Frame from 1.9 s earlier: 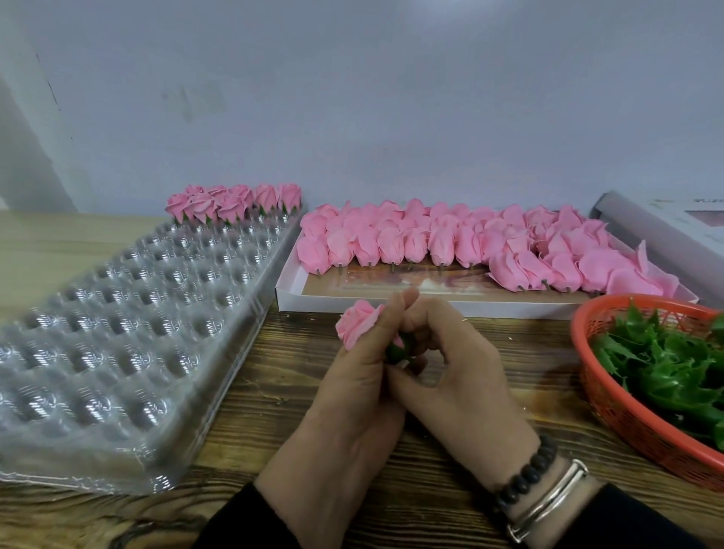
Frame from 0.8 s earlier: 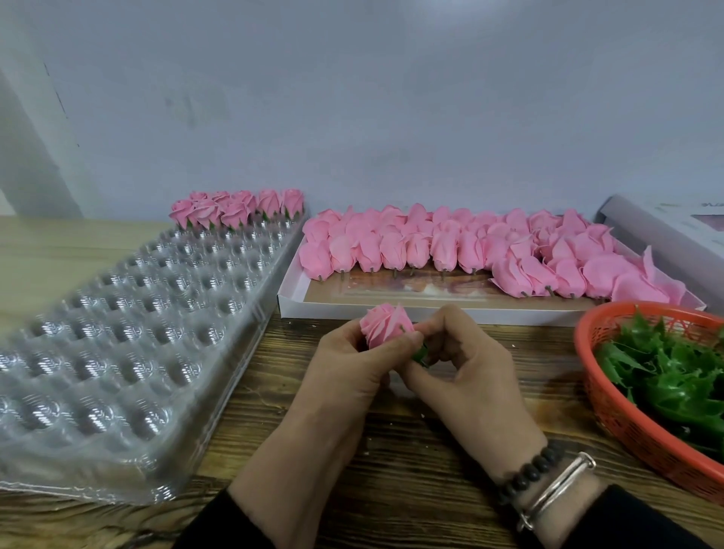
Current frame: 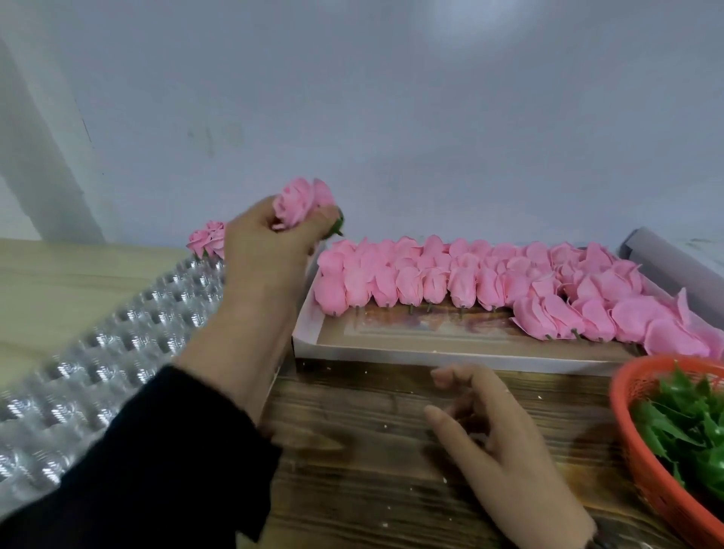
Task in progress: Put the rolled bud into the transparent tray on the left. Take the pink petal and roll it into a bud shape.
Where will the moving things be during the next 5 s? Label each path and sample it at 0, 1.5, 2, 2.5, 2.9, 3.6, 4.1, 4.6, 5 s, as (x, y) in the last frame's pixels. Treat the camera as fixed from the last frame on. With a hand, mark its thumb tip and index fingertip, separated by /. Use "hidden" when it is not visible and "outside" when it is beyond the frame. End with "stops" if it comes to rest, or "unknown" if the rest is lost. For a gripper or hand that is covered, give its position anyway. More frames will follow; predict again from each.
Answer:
pink rose with green base: (305, 205) (278, 244) stops
pink rose bud: (330, 293) (330, 293) (330, 293) (330, 293) (351, 306) (413, 343) (488, 410) (471, 422) (442, 431)
left hand: (337, 212)/(328, 205) (287, 255)/(269, 257) (285, 244)/(274, 253) (332, 266)/(322, 269) (350, 287)/(330, 271) (433, 354)/(407, 344) (496, 436)/(478, 413) (503, 457)/(485, 391) (484, 463)/(493, 458)

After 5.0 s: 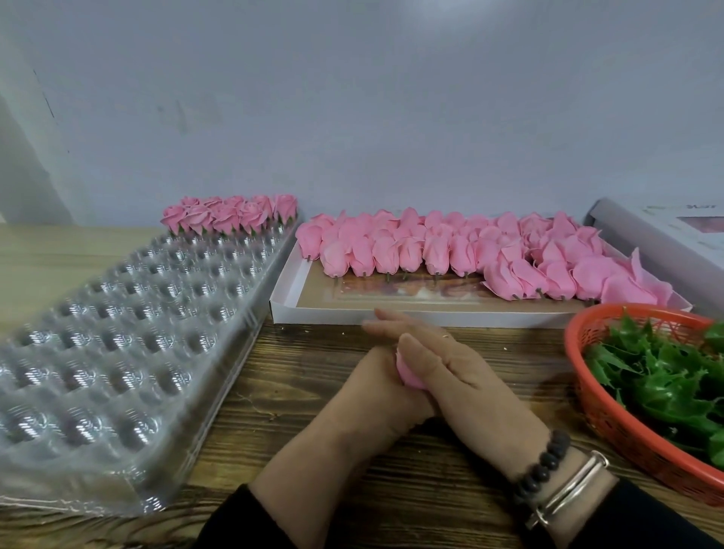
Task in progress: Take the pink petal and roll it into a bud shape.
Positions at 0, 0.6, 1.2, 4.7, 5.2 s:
pink rose bud: (409, 369) (372, 328) (379, 339) hidden (418, 344)
green plastic calyx: hidden hidden hidden (466, 293) (351, 345)
left hand: (450, 400)/(457, 391) (442, 324)/(434, 321) (434, 320)/(433, 335) (455, 295)/(506, 283) (342, 319)/(374, 311)
right hand: (394, 328)/(359, 318) (371, 367)/(383, 336) (386, 365)/(379, 360) (403, 361)/(408, 362) (421, 344)/(432, 342)

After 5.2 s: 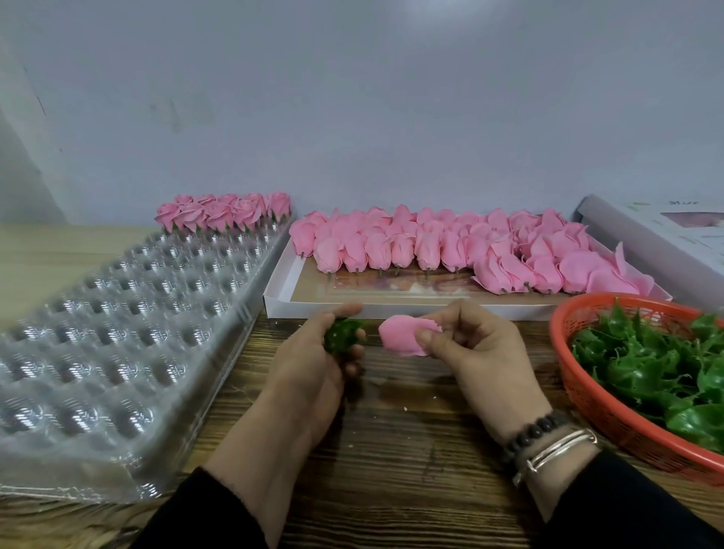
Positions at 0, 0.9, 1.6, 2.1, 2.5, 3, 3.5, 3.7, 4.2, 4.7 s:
pink rose bud: (408, 335) (405, 331) (406, 328) (412, 329) (407, 330) (409, 329) (392, 357) (393, 364) (346, 330) (353, 327)
green plastic calyx: (343, 337) (374, 330) (377, 328) (381, 331) (375, 330) (387, 336) (386, 342) (386, 345) (384, 352) (381, 357)
left hand: (334, 312)/(365, 304) (366, 323)/(392, 307) (379, 334)/(410, 311) (370, 331)/(399, 311) (396, 352)/(413, 318) (412, 366)/(428, 318) (409, 363)/(410, 352) (417, 376)/(429, 376) (396, 310)/(408, 307) (404, 316)/(402, 339)
right hand: (411, 335)/(421, 332) (408, 338)/(414, 334) (409, 338)/(410, 332) (412, 331)/(420, 332) (408, 338)/(406, 335) (412, 334)/(415, 334) (378, 363)/(378, 367) (372, 365)/(364, 361) (360, 373)/(375, 337) (357, 379)/(370, 351)

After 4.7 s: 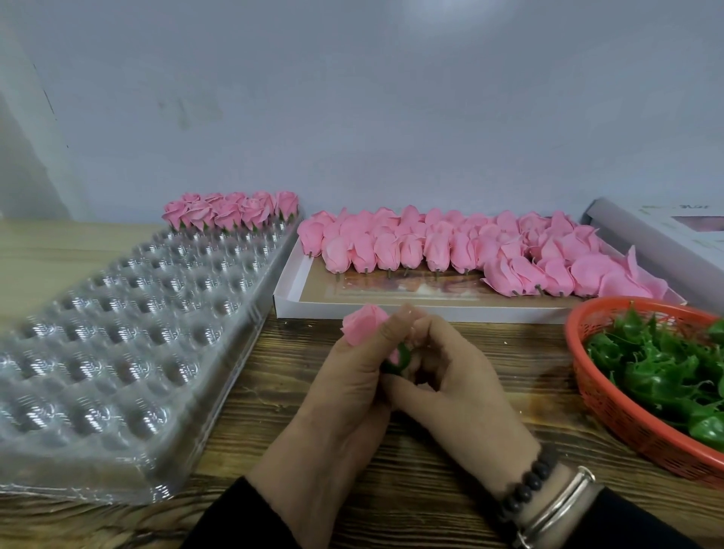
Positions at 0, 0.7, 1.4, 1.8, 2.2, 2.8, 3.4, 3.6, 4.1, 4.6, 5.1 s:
pink rose bud: (369, 328) (379, 328) (416, 342) (410, 359) (412, 359) (423, 372) (424, 354) (414, 354) (427, 355) (415, 351) (420, 351)
left hand: (422, 318)/(420, 341) (423, 339)/(423, 350) (438, 383)/(408, 322) (431, 376)/(426, 352) (448, 391)/(442, 364) (465, 364)/(485, 356) (456, 365)/(461, 373) (456, 370)/(458, 365) (454, 365)/(474, 376) (452, 351)/(445, 365) (443, 359)/(454, 368)
right hand: (371, 381)/(386, 353) (409, 347)/(405, 305) (409, 347)/(416, 332) (385, 370)/(391, 364) (389, 369)/(390, 363) (404, 310)/(371, 323) (385, 391)/(374, 327) (404, 332)/(387, 306) (377, 362)/(365, 340) (392, 340)/(378, 294) (376, 384)/(370, 307)

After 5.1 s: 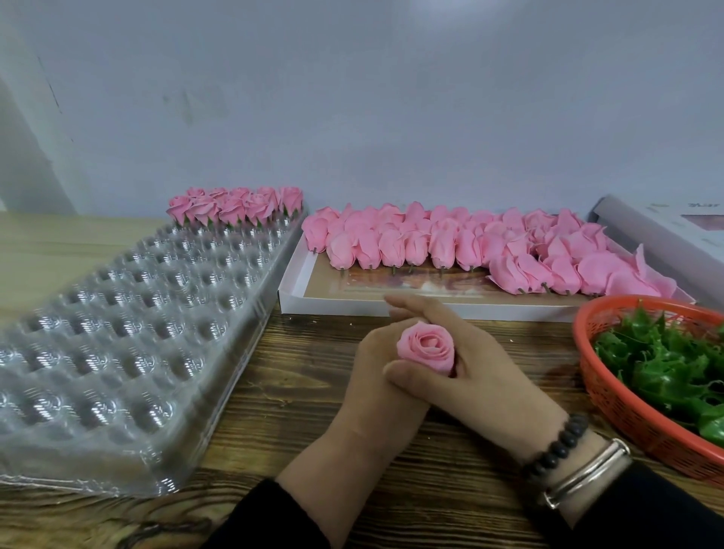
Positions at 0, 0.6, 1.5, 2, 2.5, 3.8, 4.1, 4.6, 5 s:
pink rose bud: (427, 348) hidden hidden (421, 342) hidden (434, 353) (422, 357) (430, 350) (393, 334)
left hand: (449, 356)/(461, 365) (432, 345)/(444, 318) (451, 350)/(472, 345) (451, 354)/(455, 374) (461, 398)/(489, 381) (467, 364)/(472, 377) (455, 352)/(470, 370) (448, 346)/(466, 362) (431, 360)/(430, 349)
right hand: (383, 380)/(377, 303) (391, 334)/(354, 336) (394, 324)/(361, 324) (390, 386)/(387, 295) (388, 343)/(358, 352) (389, 382)/(380, 306) (411, 330)/(386, 301) (390, 352)/(369, 310) (416, 344)/(416, 295)

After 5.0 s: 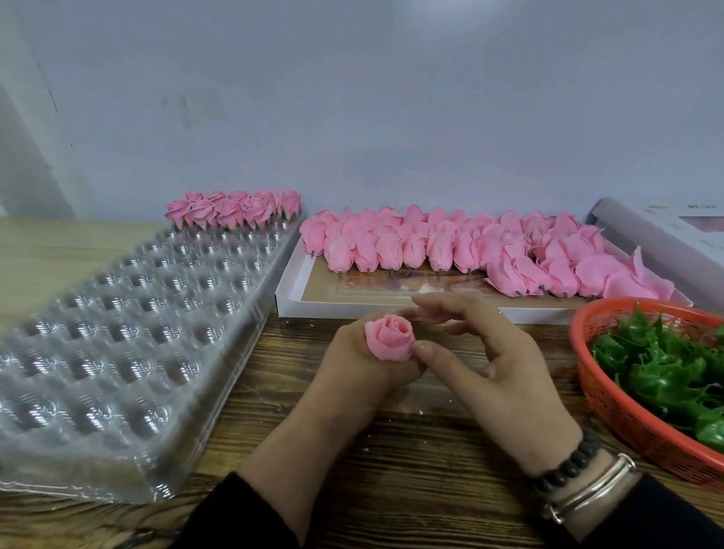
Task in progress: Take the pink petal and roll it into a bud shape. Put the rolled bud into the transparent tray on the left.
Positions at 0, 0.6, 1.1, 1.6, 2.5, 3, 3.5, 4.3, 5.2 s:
pink rose bud: (389, 337) (418, 357) (434, 339) (431, 336) (376, 285) (252, 175) hidden hidden (285, 209)
left hand: (428, 364)/(425, 353) (440, 403)/(423, 293) (438, 361)/(437, 316) (431, 355)/(441, 314) (394, 296)/(390, 273) (265, 185)/(254, 168) unknown
right hand: (411, 348)/(410, 299) (409, 377)/(394, 357) (414, 350)/(410, 320) (407, 350)/(422, 310) (423, 334)/(402, 338) (411, 353)/(399, 345) unknown

